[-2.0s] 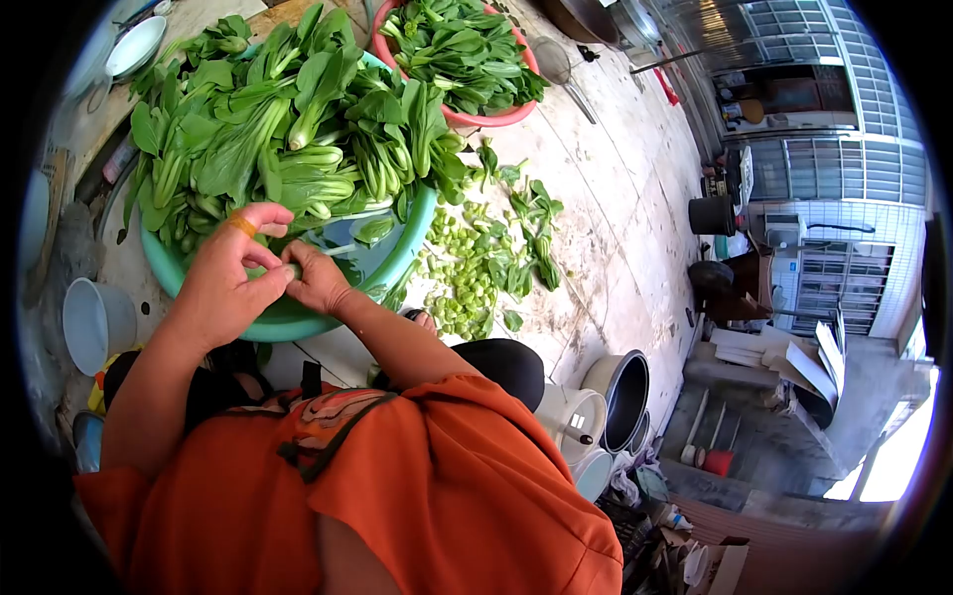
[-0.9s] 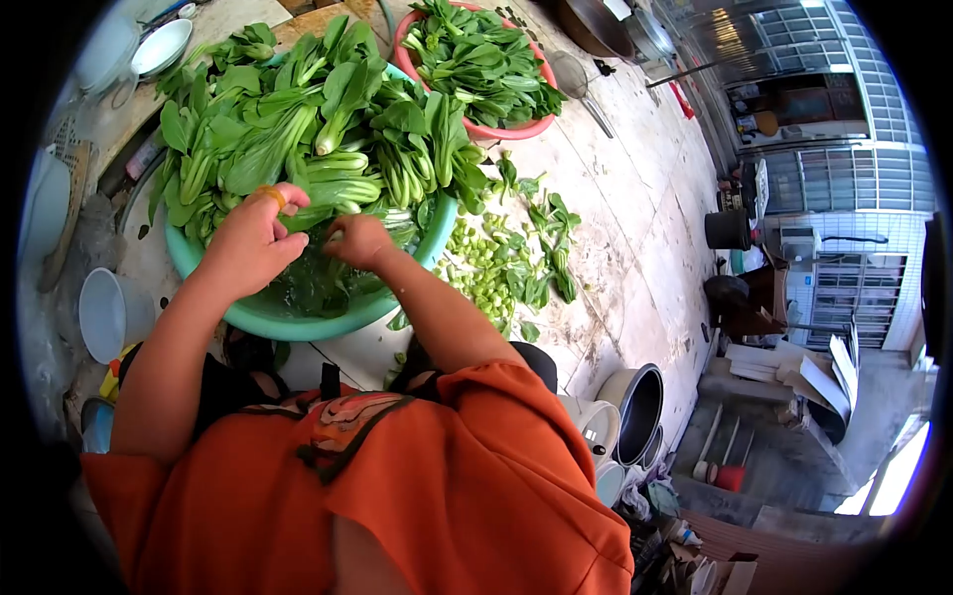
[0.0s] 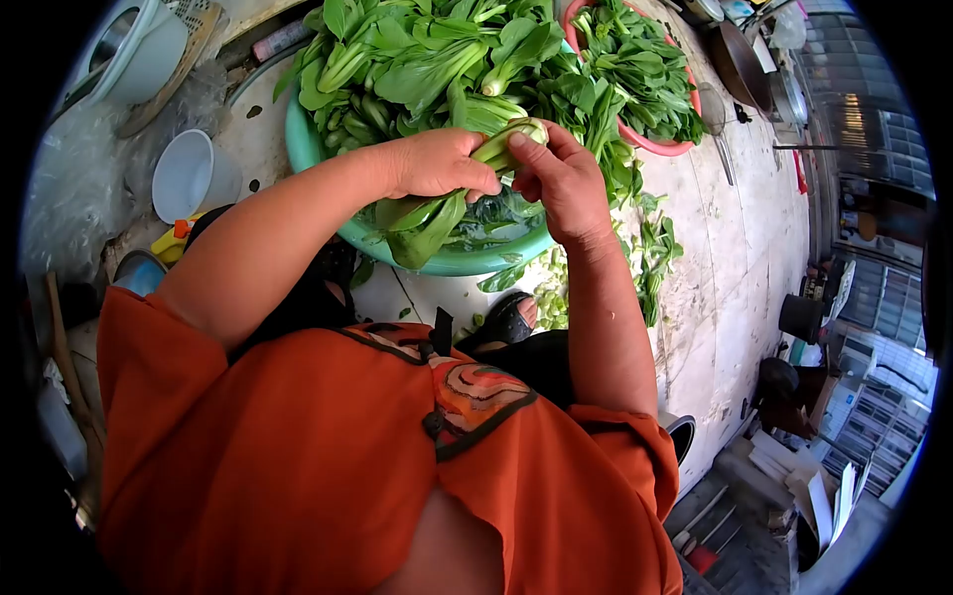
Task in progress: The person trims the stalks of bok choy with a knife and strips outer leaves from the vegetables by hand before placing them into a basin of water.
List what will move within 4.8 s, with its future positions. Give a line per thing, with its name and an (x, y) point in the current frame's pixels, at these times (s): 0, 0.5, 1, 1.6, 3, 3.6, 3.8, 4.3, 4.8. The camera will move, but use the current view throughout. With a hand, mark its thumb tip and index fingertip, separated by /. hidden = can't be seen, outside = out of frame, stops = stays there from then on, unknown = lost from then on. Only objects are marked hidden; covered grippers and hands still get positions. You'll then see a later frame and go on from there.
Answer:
bunch of bok choy: (459, 178) (456, 157) (428, 102) (455, 156) (430, 140) (449, 209) (453, 213) (471, 209) (466, 206)
left hand: (497, 189)/(488, 185) (494, 139)/(487, 141) (463, 111)/(443, 70) (487, 106)/(497, 137) (477, 121)/(473, 120) (495, 210)/(500, 205) (501, 221)/(498, 223) (489, 241)/(501, 178) (489, 232)/(486, 194)
right hand: (519, 132)/(512, 138) (517, 127)/(517, 122) (454, 238)/(454, 233) (478, 148)/(472, 142) (505, 219)/(500, 216) (499, 218)/(510, 197) (507, 207)/(548, 154) (505, 222)/(513, 177) (497, 207)/(510, 177)

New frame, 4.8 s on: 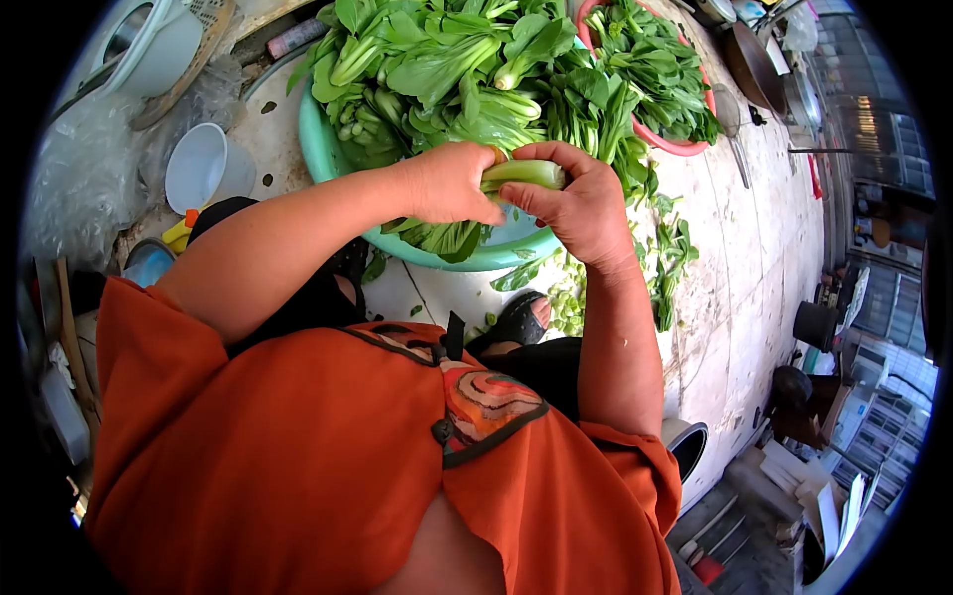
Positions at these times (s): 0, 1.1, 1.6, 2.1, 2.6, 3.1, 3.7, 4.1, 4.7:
bunch of bok choy: (476, 193) (477, 150) (491, 162) (486, 151) (479, 125) (480, 150) (484, 144) (481, 143) (487, 148)
thin yellow rubber band: hidden hidden hidden hidden (548, 144) (518, 153) (526, 148) (536, 152) (527, 152)
left hand: (499, 221)/(497, 183) (505, 162)/(489, 160) (512, 152)/(503, 152) (507, 132)/(513, 142) (490, 122)/(518, 114) (486, 158)/(547, 136) (498, 161)/(551, 126) (509, 142)/(524, 119) (513, 160)/(518, 136)
right hand: (507, 193)/(520, 164) (521, 165)/(517, 157) (551, 170)/(543, 179) (548, 197)/(522, 188) (599, 178)/(579, 160) (550, 151)/(538, 145) (530, 159)/(526, 167) (563, 157)/(560, 162) (562, 151)/(556, 156)

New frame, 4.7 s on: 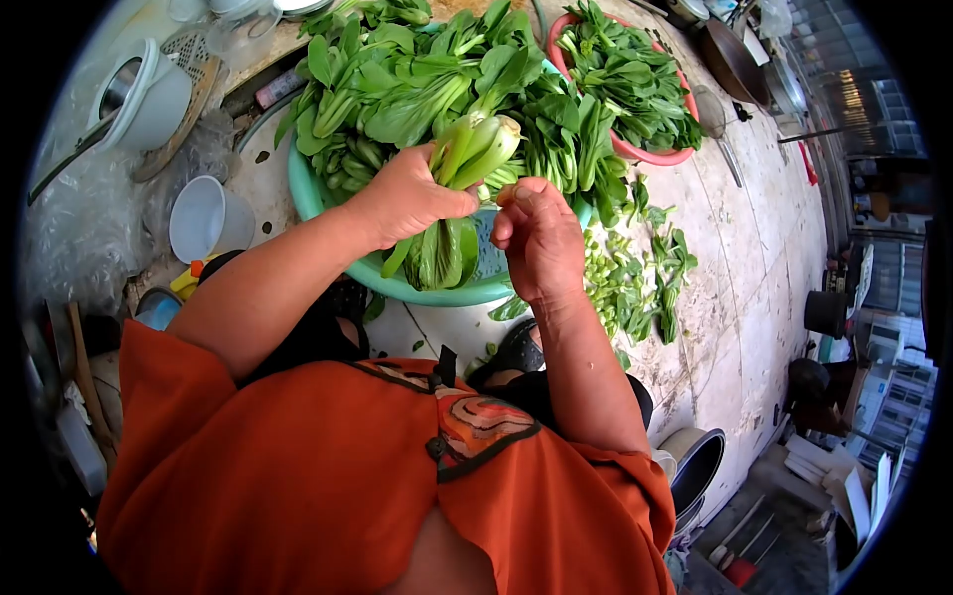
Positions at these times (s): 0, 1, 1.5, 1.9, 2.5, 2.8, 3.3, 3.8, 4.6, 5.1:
bunch of bok choy: (451, 193) (438, 240) (444, 202) (439, 185) (464, 222) (456, 249) (452, 230) (458, 235) (456, 240) (482, 218)
thin yellow rubber band: (488, 193) hidden hidden (482, 207) hidden hidden hidden hidden (533, 218) (479, 217)
left hand: (476, 202)/(480, 178) (458, 255)/(456, 225) (468, 208)/(463, 176) (466, 180)/(465, 166) (490, 246)/(479, 210) (480, 272)/(457, 234) (452, 252)/(460, 214) (448, 245)/(469, 213) (446, 244)/(490, 193) (484, 239)/(498, 185)
right hand: (522, 188)/(517, 193) (474, 243)/(493, 176) (466, 245)/(473, 217) (509, 226)/(513, 230) (572, 196)/(521, 183) (509, 222)/(501, 220) (470, 244)/(466, 233) (505, 222)/(510, 211) (620, 220)/(621, 215) (617, 276)/(631, 260)

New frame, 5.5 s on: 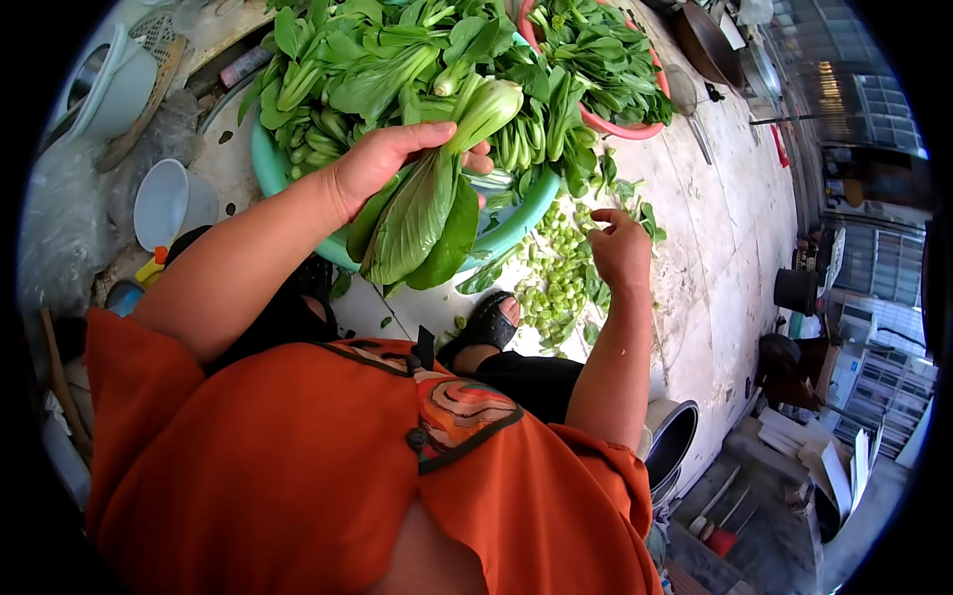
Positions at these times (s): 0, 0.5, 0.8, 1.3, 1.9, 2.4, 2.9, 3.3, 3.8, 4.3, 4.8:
bunch of bok choy: (439, 171) (424, 168) (441, 178) (458, 193) (458, 203) (459, 197) (452, 207) stops
thin yellow rubber band: (451, 147) (441, 140) (454, 154) (467, 184) (470, 188) (463, 192) (455, 196) stops
left hand: (450, 125)/(479, 152) (433, 102)/(491, 151) (448, 117)/(500, 157) (463, 151)/(497, 181) (461, 154)/(494, 182) (465, 164)/(498, 182) (444, 232)/(487, 211) (434, 235)/(479, 214) (443, 222)/(477, 204) (436, 232)/(474, 214) (447, 223)/(469, 208)
right hand: (593, 236)/(596, 218) (564, 235)/(558, 221) (535, 209)/(536, 198) (475, 208)/(498, 191) (490, 202)/(500, 200) (471, 207)/(491, 192) (474, 208)/(483, 194) (459, 219)/(468, 212) (473, 208)/(479, 197) (457, 217)/(463, 216) (465, 213)/(468, 210)

